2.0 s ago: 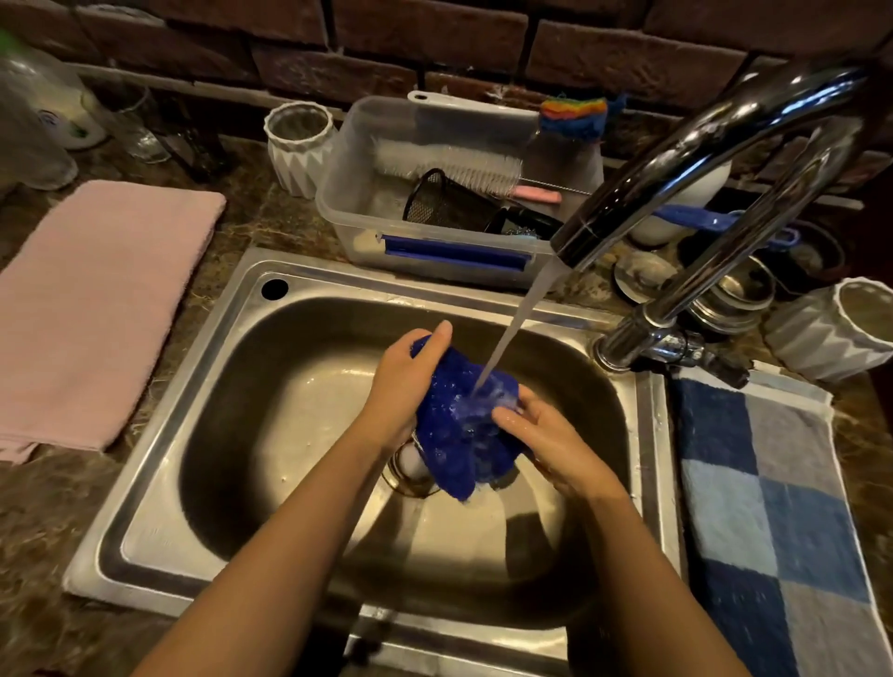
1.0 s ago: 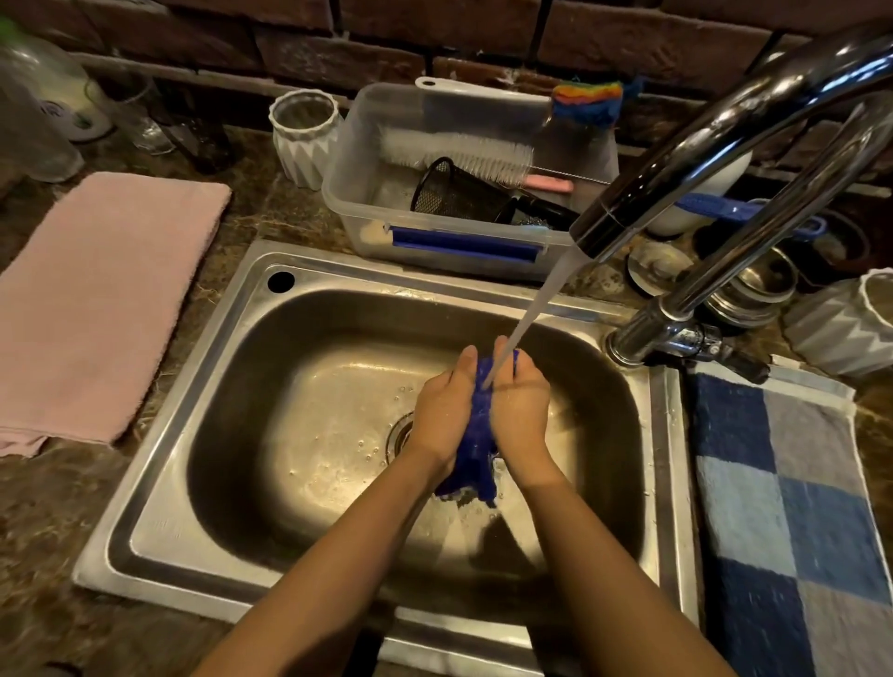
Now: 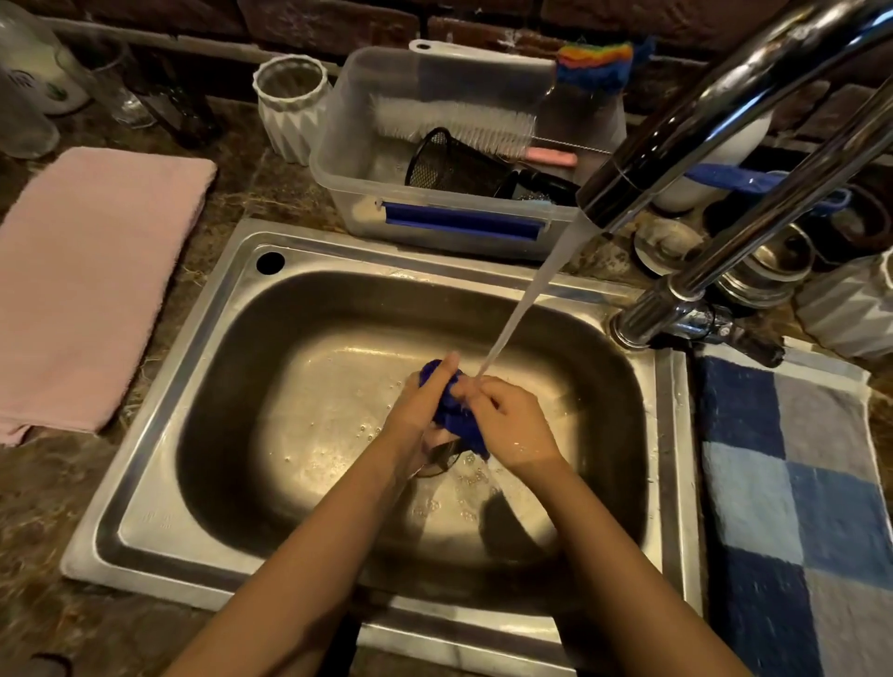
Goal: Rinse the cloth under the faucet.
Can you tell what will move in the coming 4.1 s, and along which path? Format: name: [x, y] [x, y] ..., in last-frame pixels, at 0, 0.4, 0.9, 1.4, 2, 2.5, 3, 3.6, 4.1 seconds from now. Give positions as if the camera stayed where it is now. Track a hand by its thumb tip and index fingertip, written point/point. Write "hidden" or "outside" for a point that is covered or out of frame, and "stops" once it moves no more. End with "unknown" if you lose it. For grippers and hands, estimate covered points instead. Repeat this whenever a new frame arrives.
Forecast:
blue cloth: [453, 409] [480, 407] [455, 418] [461, 401] [457, 382] [466, 407] [496, 402] [489, 392] [479, 423]
left hand: [462, 359]/[458, 376] [457, 381]/[463, 364] [451, 366]/[472, 383] [420, 345]/[444, 372] [438, 359]/[462, 394] [432, 354]/[449, 386] [492, 388]/[484, 373] [474, 378]/[483, 363] [461, 345]/[490, 374]
right hand: [470, 386]/[446, 388] [490, 363]/[472, 385] [467, 351]/[459, 370] [487, 358]/[466, 367] [464, 349]/[461, 378] [487, 343]/[457, 370] [525, 369]/[505, 367] [508, 371]/[503, 359] [499, 346]/[478, 364]

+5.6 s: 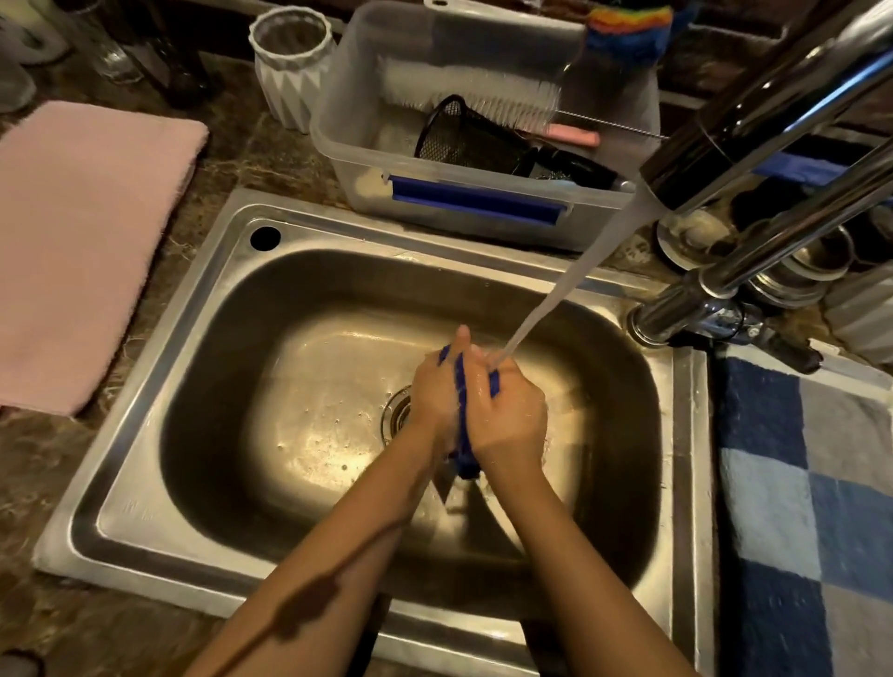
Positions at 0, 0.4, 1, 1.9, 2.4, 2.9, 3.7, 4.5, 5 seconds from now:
blue cloth: [463, 412] [461, 416] [467, 422] [477, 413] [468, 394] [469, 415] [471, 405] [465, 383] [466, 404]
left hand: [467, 332]/[486, 363] [455, 327]/[480, 366] [459, 322]/[477, 366] [475, 341]/[488, 376] [421, 315]/[447, 346] [482, 334]/[485, 347] [463, 352]/[476, 372] [451, 327]/[466, 348] [451, 369]/[473, 385]
right hand: [478, 342]/[469, 375] [485, 336]/[471, 368] [496, 346]/[475, 374] [514, 300]/[491, 343] [497, 353]/[507, 351] [483, 337]/[462, 322] [472, 349]/[475, 362] [452, 379]/[461, 355] [489, 333]/[472, 366]

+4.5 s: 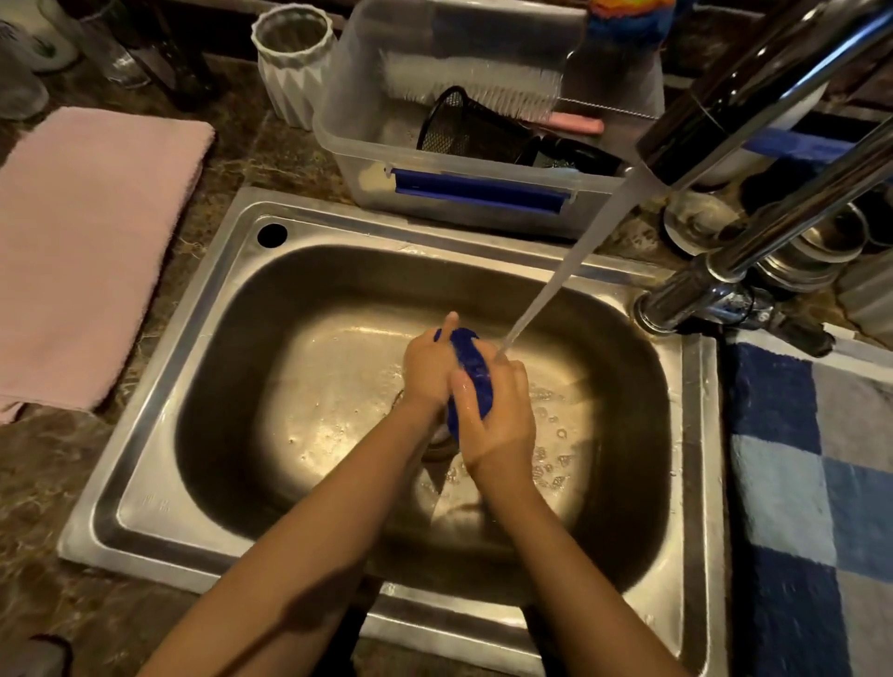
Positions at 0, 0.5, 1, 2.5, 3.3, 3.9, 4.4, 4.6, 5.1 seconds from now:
blue cloth: [472, 374] [474, 396] [475, 391] [476, 376] [476, 419] [473, 415] [480, 371] [490, 387] [466, 362]
left hand: [457, 319]/[472, 340] [458, 361]/[479, 376] [452, 329]/[479, 352] [478, 337]/[468, 332] [472, 336]/[493, 365] [475, 310]/[503, 345] [504, 350]/[491, 318] [507, 365]/[500, 323] [462, 318]/[487, 335]
right hand: [458, 369]/[467, 346] [495, 324]/[479, 357] [495, 355]/[478, 333] [469, 371]/[480, 333] [486, 316]/[475, 351] [493, 300]/[476, 328] [504, 339]/[493, 306] [502, 327]/[505, 335] [446, 338]/[462, 318]

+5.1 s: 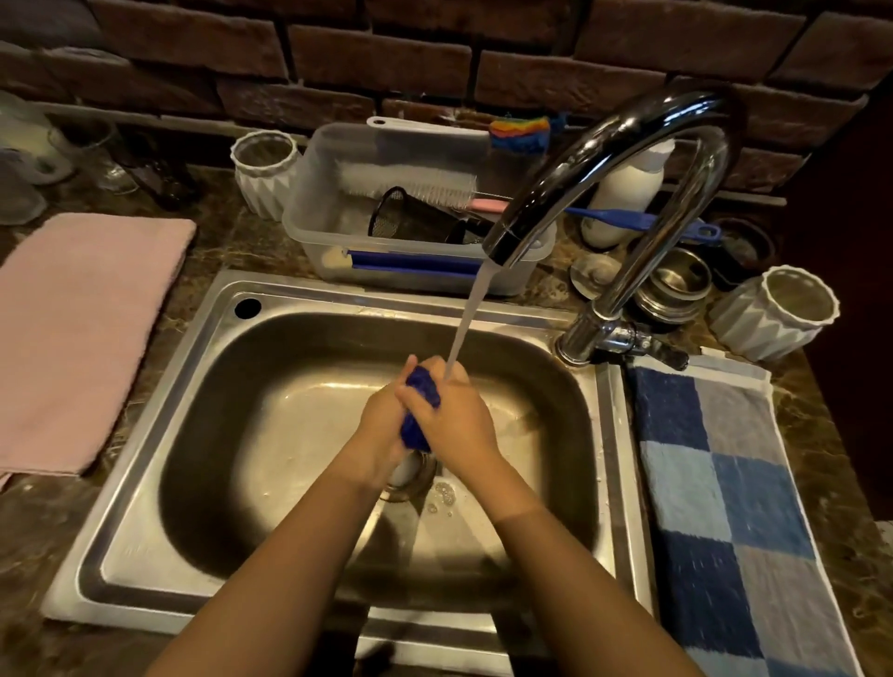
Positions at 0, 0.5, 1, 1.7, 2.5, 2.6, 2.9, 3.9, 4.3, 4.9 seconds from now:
blue cloth: [419, 402] [418, 408] [430, 427] [429, 444] [441, 412] [440, 413] [420, 405] [426, 410] [437, 425] [440, 428]
left hand: [413, 365]/[436, 379] [415, 364]/[420, 372] [421, 382]/[436, 396] [433, 378]/[450, 390] [417, 376]/[442, 374] [420, 380]/[430, 366] [402, 353]/[424, 366] [416, 372]/[435, 384] [424, 381]/[434, 398] [425, 381]/[443, 397]
right hand: [400, 382]/[412, 365] [427, 369]/[430, 354] [443, 340]/[440, 367] [440, 334]/[428, 367] [468, 369]/[451, 379] [476, 363]/[465, 371] [416, 389]/[425, 362] [404, 399]/[416, 386] [454, 367]/[452, 381] [459, 346]/[448, 373]

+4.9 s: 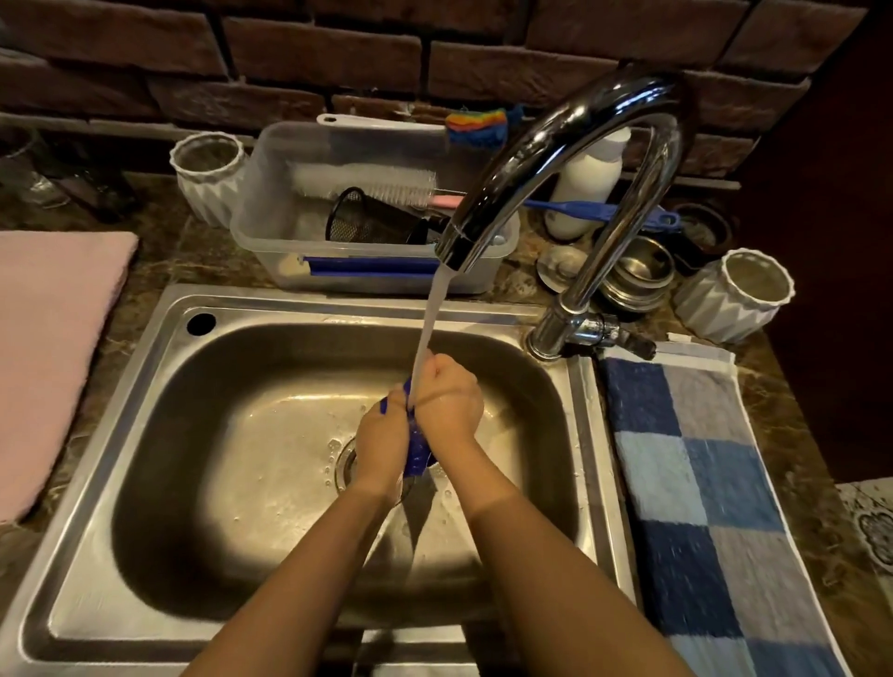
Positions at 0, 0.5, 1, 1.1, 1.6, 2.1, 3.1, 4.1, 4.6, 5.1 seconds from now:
blue cloth: [414, 436] [409, 480] [410, 444] [409, 437] [397, 453] [401, 453] [413, 446] [408, 451] [402, 430] [419, 433]
left hand: [395, 387]/[416, 402] [408, 410]/[426, 419] [385, 407]/[394, 401] [391, 420]/[409, 414] [393, 425]/[399, 430] [387, 396]/[402, 416] [397, 410]/[416, 421] [405, 416]/[420, 431] [395, 397]/[416, 406] [424, 392]/[433, 403]
right hand: [429, 349]/[419, 377] [404, 370]/[400, 384] [415, 406]/[408, 417] [420, 413]/[415, 404] [379, 423]/[387, 429] [417, 404]/[409, 421] [421, 381]/[411, 405] [414, 383]/[408, 405] [408, 384]/[394, 383] [438, 382]/[444, 371]

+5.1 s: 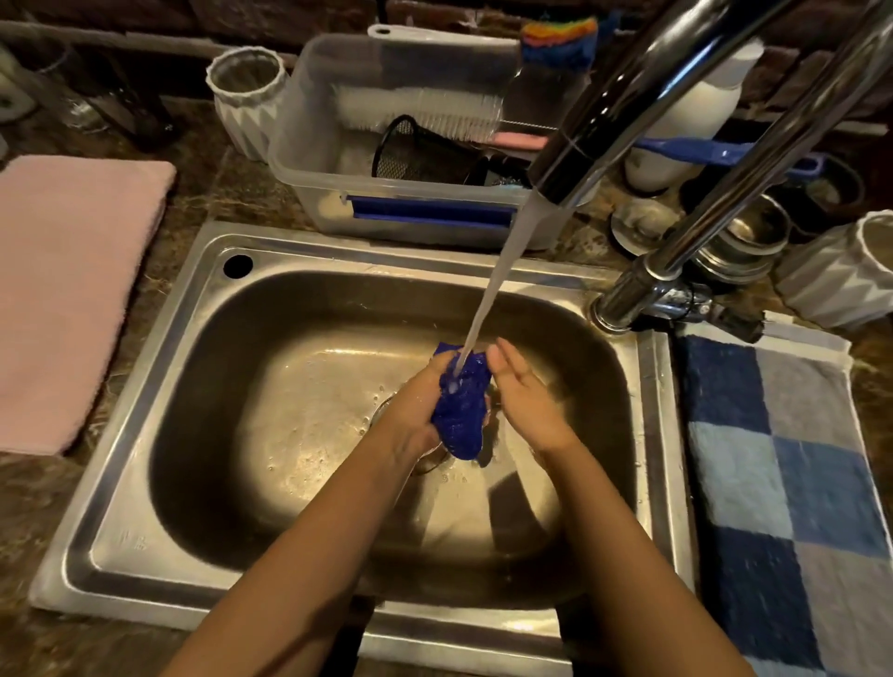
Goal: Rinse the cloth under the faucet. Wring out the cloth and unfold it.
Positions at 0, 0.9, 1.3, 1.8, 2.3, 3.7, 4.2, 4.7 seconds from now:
blue cloth: [462, 401] [467, 396] [469, 401] [455, 410] [439, 422] [421, 372] [421, 400] [421, 400]
left hand: [470, 358]/[479, 370] [459, 349]/[472, 370] [470, 361]/[473, 371] [456, 365]/[479, 375] [409, 354]/[434, 387] [405, 354]/[422, 373] [404, 347]/[412, 372] [397, 335]/[412, 369]
right hand: [487, 347]/[492, 335] [725, 345]/[725, 327] [722, 347]/[708, 337] [421, 422]/[455, 338] [445, 384]/[437, 389] [428, 364]/[427, 372] [435, 354]/[417, 391] [433, 357]/[415, 383]

